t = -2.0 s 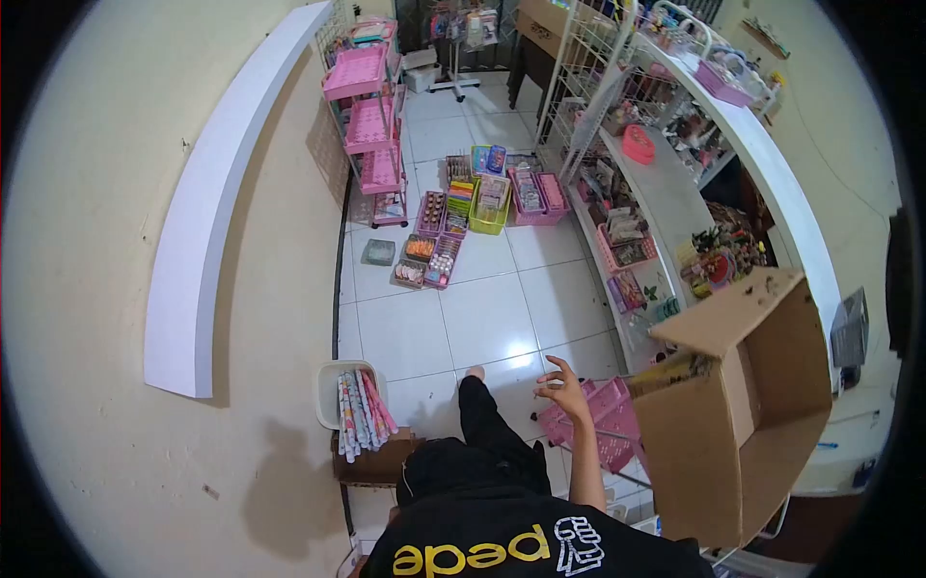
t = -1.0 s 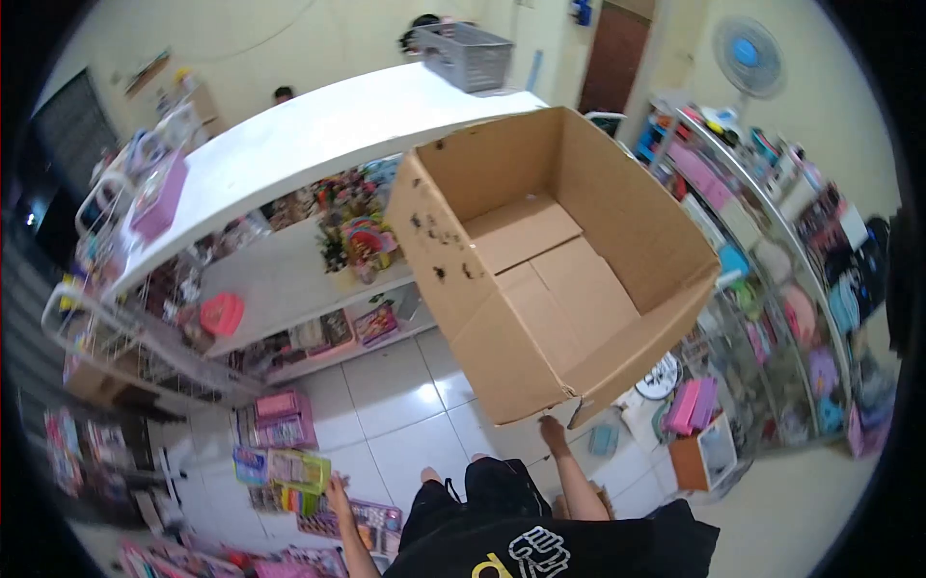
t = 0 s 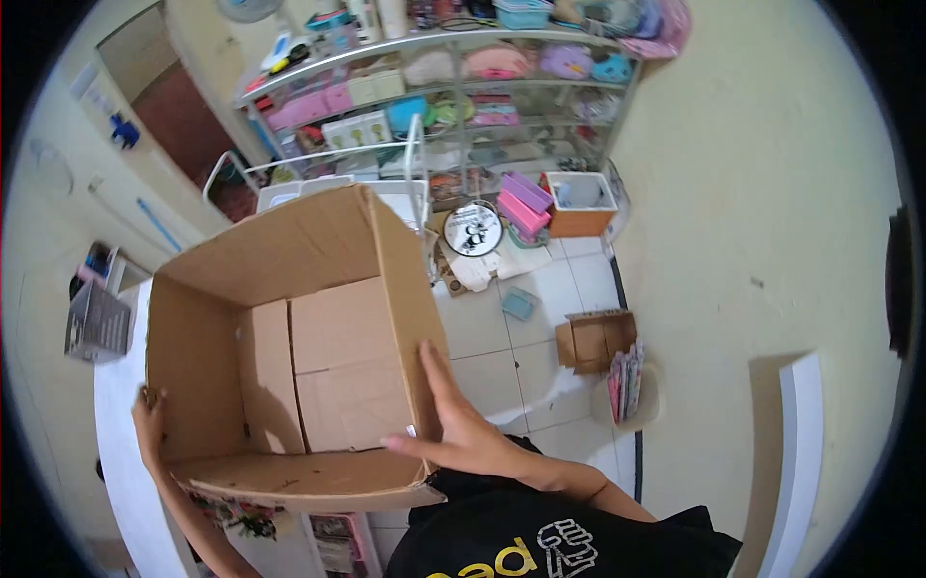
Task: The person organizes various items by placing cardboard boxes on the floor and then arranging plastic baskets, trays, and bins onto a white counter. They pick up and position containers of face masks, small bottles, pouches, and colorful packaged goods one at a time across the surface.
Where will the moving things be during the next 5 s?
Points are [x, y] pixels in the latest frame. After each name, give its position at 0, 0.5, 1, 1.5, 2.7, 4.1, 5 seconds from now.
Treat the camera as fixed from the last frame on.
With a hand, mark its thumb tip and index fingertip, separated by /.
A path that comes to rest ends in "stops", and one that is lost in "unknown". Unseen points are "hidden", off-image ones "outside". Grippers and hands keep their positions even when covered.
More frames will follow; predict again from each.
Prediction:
large cardboard box: [297, 350] [296, 351] [440, 244] [579, 212] [581, 271] stops
small cardboard box: [595, 342] [595, 342] [595, 342] [595, 342] [595, 342] [596, 331] [604, 242]
left hand: [159, 395]/[148, 382] [144, 388]/[134, 369] [161, 281]/[144, 256] [536, 133]/[535, 125] [556, 273]/[550, 269] [563, 337]/[559, 340] [576, 247]/[569, 246]
right hand: [400, 433]/[438, 343] [430, 434]/[450, 348] [638, 343]/[647, 268] [649, 296]/[654, 272] [631, 275]/[633, 265] [587, 365]/[586, 370] [590, 272]/[593, 276]

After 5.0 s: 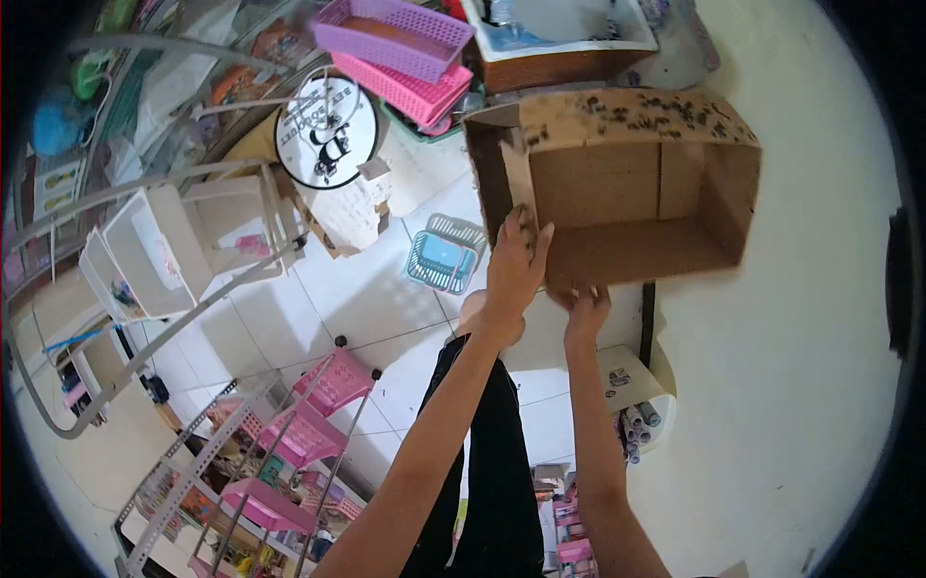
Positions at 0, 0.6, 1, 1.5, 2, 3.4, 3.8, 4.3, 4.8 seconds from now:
small cardboard box: [634, 195] [573, 176] [569, 162] stops
small blue basket with pink handles: [441, 262] [441, 262] [454, 274] [403, 216] [494, 193] [607, 241] [593, 231] [568, 204] [580, 218]
purple plastic basket: [392, 33] [392, 33] [392, 33] [392, 33] [392, 29] outside outside outside outside
pink plastic basket: [408, 84] [408, 84] [408, 84] [408, 84] [408, 84] [408, 84] [408, 84] [398, 65] outside
left hand: [537, 235]/[516, 217] [445, 296]/[430, 279] [451, 285]/[453, 285] [376, 254]/[387, 251] [402, 31]/[376, 64] [448, 21]/[449, 16] [475, 5]/[458, 6] [406, 89]/[377, 97] [404, 35]/[397, 32]
right hand: [580, 280]/[588, 272] [536, 242]/[541, 241] [539, 254]/[552, 244] [434, 243]/[459, 210] [522, 207]/[530, 203] [591, 286]/[593, 273] [577, 278]/[585, 265] [559, 250]/[570, 241] [568, 266]/[572, 254]

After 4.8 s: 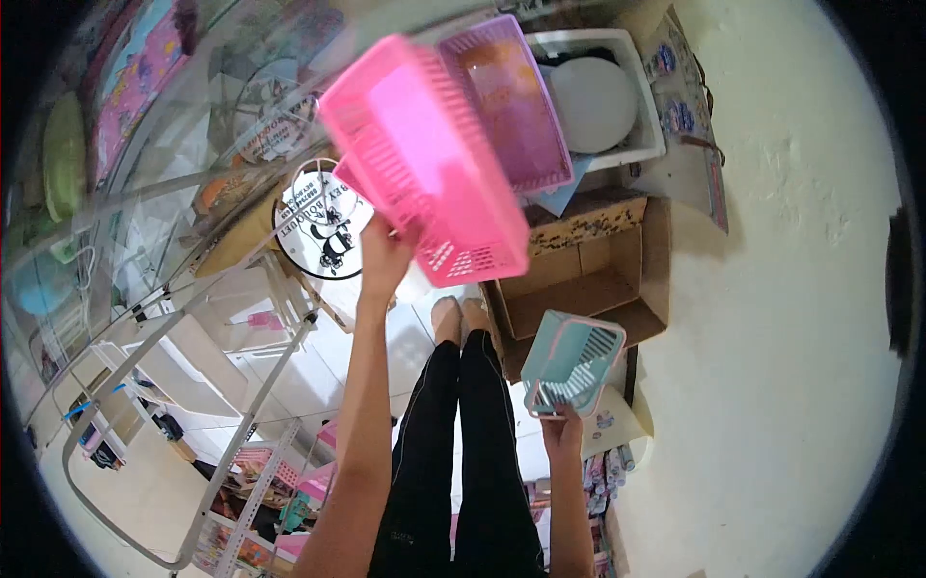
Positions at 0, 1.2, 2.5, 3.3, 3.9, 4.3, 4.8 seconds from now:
small blue basket with pink handles: [573, 364] [565, 338] [621, 343] [529, 58] [516, 69] stops
pink plastic basket: [430, 159] [482, 151] [482, 151] [482, 151] [482, 151] hidden hidden
pink plastic basket: [352, 176] [352, 176] [529, 93] [539, 144] [538, 127] [529, 135] [529, 135]
left hand: [418, 219]/[408, 205] [407, 227]/[388, 236] [501, 147]/[491, 148] [499, 154]/[482, 143] [531, 178]/[502, 168] [419, 410]/[421, 397] outside
right hand: [560, 404]/[564, 388] [554, 385]/[558, 366] [604, 393]/[605, 377] [551, 94]/[547, 91] [546, 175]/[540, 177] [537, 364]/[532, 376] [351, 576]/[351, 565]

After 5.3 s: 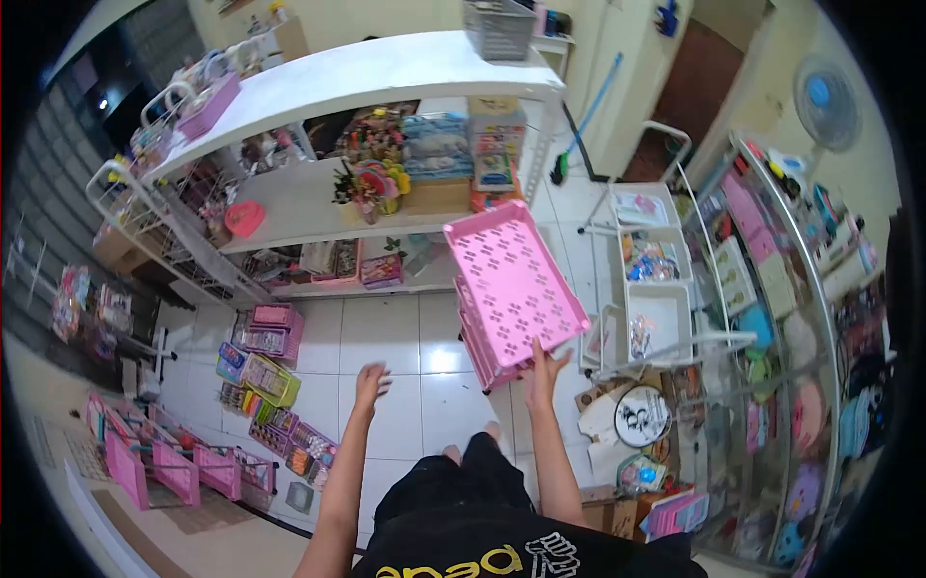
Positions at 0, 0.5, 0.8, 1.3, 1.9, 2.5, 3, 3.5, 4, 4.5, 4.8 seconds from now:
pink three-tier cart: [509, 296] [538, 305] [481, 287] [354, 368] [336, 529] [337, 577] outside outside stops
lime green basket of packaged goods: [269, 380] [269, 380] [269, 380] [269, 380] [269, 380] [269, 380] [269, 380] [269, 380] [269, 380] [272, 383] [250, 376]
left hand: [382, 365]/[381, 365] [443, 250]/[433, 241] [358, 278]/[347, 278] [286, 467]/[288, 469] outside outside outside [291, 500]/[296, 501] [283, 412]/[282, 414] [289, 411]/[289, 413] [256, 400]/[262, 406]
right hand: [536, 346]/[570, 350] [546, 346]/[559, 327] [492, 312]/[496, 288] [344, 327]/[330, 326] [267, 510]/[257, 519] [232, 562]/[214, 560] [235, 438]/[230, 431] [256, 357]/[258, 352] [290, 377]/[295, 366] [292, 373]/[293, 373] [287, 372]/[288, 369]

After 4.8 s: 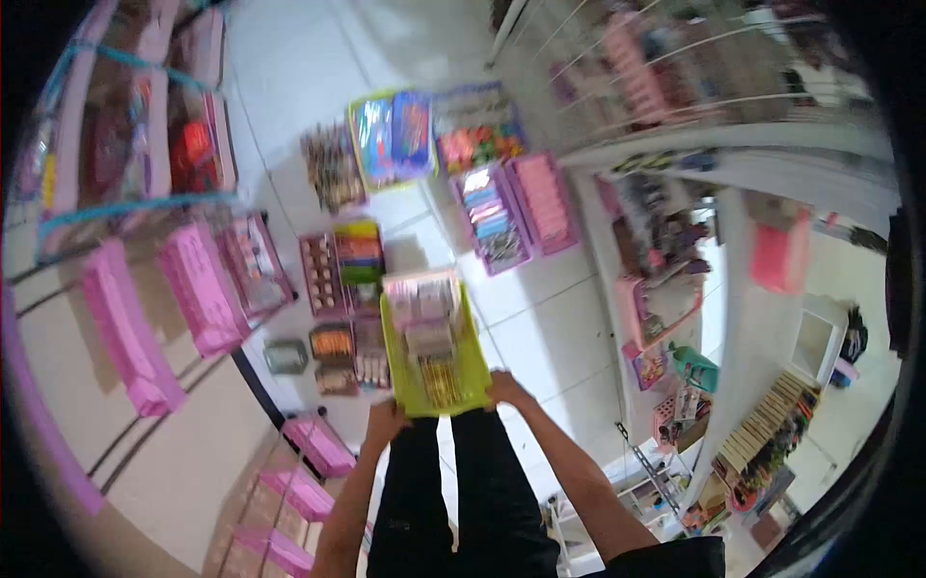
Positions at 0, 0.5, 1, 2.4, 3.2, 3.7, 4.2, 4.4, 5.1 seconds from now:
lime green basket of packaged goods: [434, 344] outside hidden hidden hidden hidden hidden hidden hidden
left hand: [407, 404]/[402, 408] outside unknown
right hand: [488, 410]/[490, 394] outside unknown

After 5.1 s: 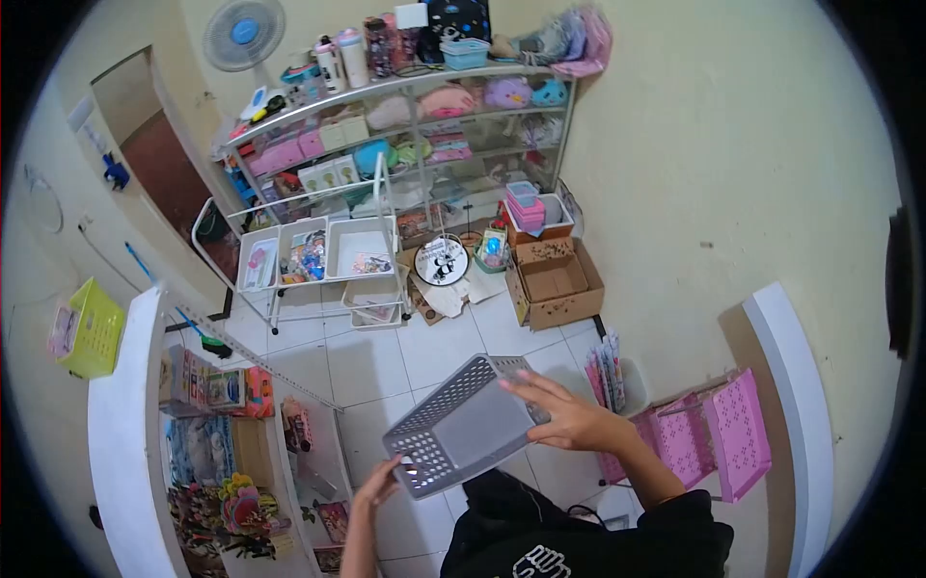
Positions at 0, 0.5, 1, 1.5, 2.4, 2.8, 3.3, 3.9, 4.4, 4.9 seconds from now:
small blue basket with pink handles: [522, 194] [522, 194] [522, 194] [522, 194] [553, 177] [569, 173] [533, 175] [531, 183] [534, 193] [534, 193]
purple plastic basket: hidden hidden hidden hidden [531, 190] [545, 194] [513, 184] [517, 190] hidden hidden
pink plastic basket: hidden hidden hidden hidden [537, 189] [555, 190] [517, 183] [519, 190] hidden hidden
pink plastic basket: [527, 214] [527, 214] [527, 214] [527, 214] [552, 190] [566, 187] [535, 190] [535, 199] [534, 208] [534, 208]
gray plastic basket: [463, 425] [520, 308] [502, 234] [494, 218] [496, 215] [520, 198] [514, 216] [516, 211] [528, 217] hidden
left hand: [402, 456]/[410, 461] [497, 355]/[490, 349] [509, 269]/[508, 268] [497, 230]/[494, 232] [500, 227]/[495, 231] [528, 210]/[525, 212] [533, 223]/[535, 226] [536, 219]/[538, 221] [526, 223]/[526, 224] [560, 323]/[562, 328]
right hand: [540, 442]/[539, 436] [569, 294]/[577, 273] [566, 230]/[567, 228] [537, 188]/[541, 195] [556, 194]/[556, 195] [566, 193]/[567, 195] [537, 188]/[538, 190] [535, 194]/[534, 197] [544, 232]/[545, 234] [467, 464]/[467, 468]

